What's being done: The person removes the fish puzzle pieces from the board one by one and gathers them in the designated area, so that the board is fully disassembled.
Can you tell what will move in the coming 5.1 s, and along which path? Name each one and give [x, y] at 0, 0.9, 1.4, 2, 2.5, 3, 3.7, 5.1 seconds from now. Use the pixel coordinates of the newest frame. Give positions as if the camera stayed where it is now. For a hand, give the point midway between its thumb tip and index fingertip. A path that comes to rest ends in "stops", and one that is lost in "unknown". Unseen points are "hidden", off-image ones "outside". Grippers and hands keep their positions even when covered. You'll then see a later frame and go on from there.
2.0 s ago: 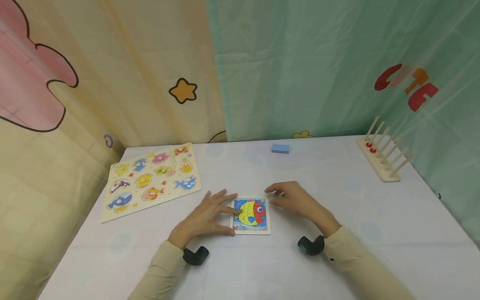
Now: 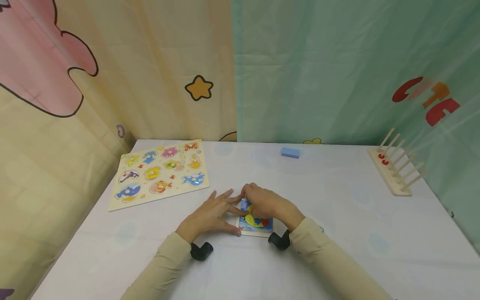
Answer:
blue corner puzzle piece: [245, 204] [245, 205] [253, 201] [284, 204] [292, 204] stops
right hand: [245, 206] [242, 203] [253, 197] [282, 200] [290, 202] [291, 202] [272, 201] [251, 202]

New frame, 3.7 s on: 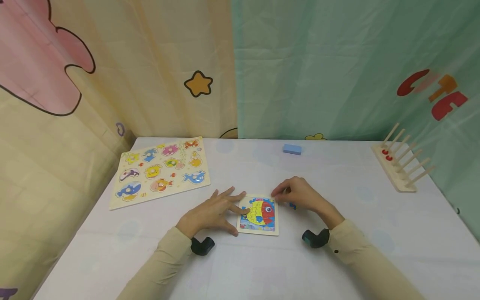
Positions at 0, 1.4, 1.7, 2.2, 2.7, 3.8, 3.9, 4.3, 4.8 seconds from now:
blue and yellow edge puzzle piece: [258, 203] [256, 202] [257, 201] [267, 202] [296, 203] [308, 203] stops
right hand: [274, 199] [253, 201] [255, 201] [267, 200] [294, 201] [309, 202] [309, 202] [309, 203] [308, 199]

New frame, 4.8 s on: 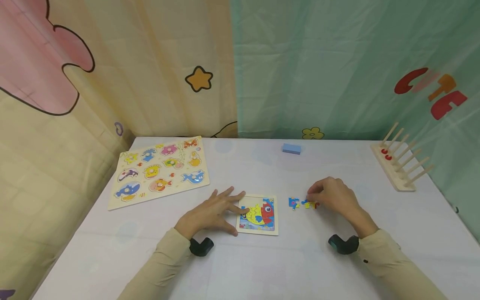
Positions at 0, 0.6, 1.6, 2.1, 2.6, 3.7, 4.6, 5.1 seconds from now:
blue and red corner puzzle piece: [269, 203] [269, 203] [267, 207] [267, 206] [268, 206] [267, 203] [304, 204] [323, 204]
right hand: [308, 198] [279, 196] [263, 199] [263, 196] [265, 199] [265, 202] [303, 201] [322, 203]

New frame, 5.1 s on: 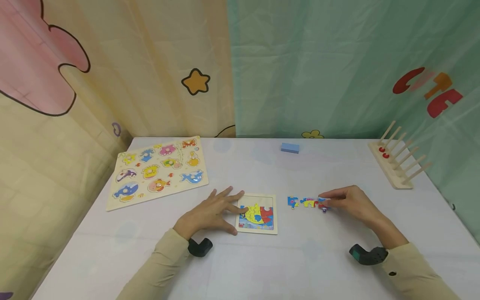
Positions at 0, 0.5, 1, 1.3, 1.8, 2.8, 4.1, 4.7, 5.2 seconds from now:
right hand: [321, 201] [323, 202] [322, 202] [323, 204] [323, 204] [262, 204] [248, 214] [248, 213] [247, 217]

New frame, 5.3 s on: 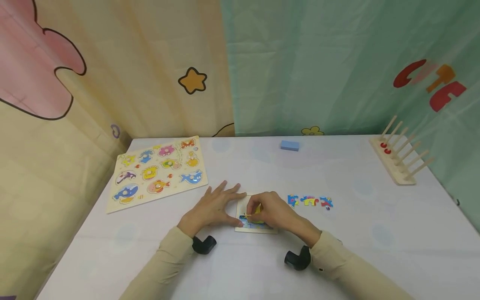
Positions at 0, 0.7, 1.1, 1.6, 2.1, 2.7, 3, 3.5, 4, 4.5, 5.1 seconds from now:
puzzle piece with black lettering: [251, 215] [258, 210] [275, 212] [291, 214] stops
right hand: [247, 218] [259, 207] [277, 208] [292, 212] [296, 213] [297, 214] [296, 214] [278, 208] [256, 211] stops

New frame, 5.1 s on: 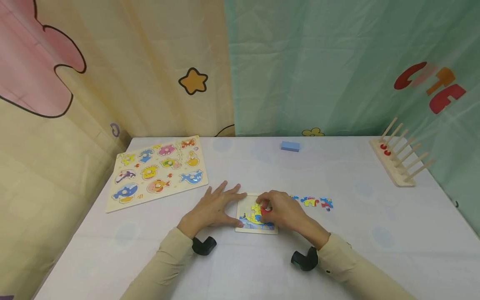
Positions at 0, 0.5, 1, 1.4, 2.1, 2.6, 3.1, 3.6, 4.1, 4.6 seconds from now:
yellow fish-body puzzle piece: [257, 212] [256, 210] [256, 210] [255, 211] [257, 210] [275, 213] [300, 214] [310, 215] stops
right hand: [257, 213] [256, 212] [255, 210] [254, 211] [257, 210] [276, 212] [300, 212] [313, 214] stops

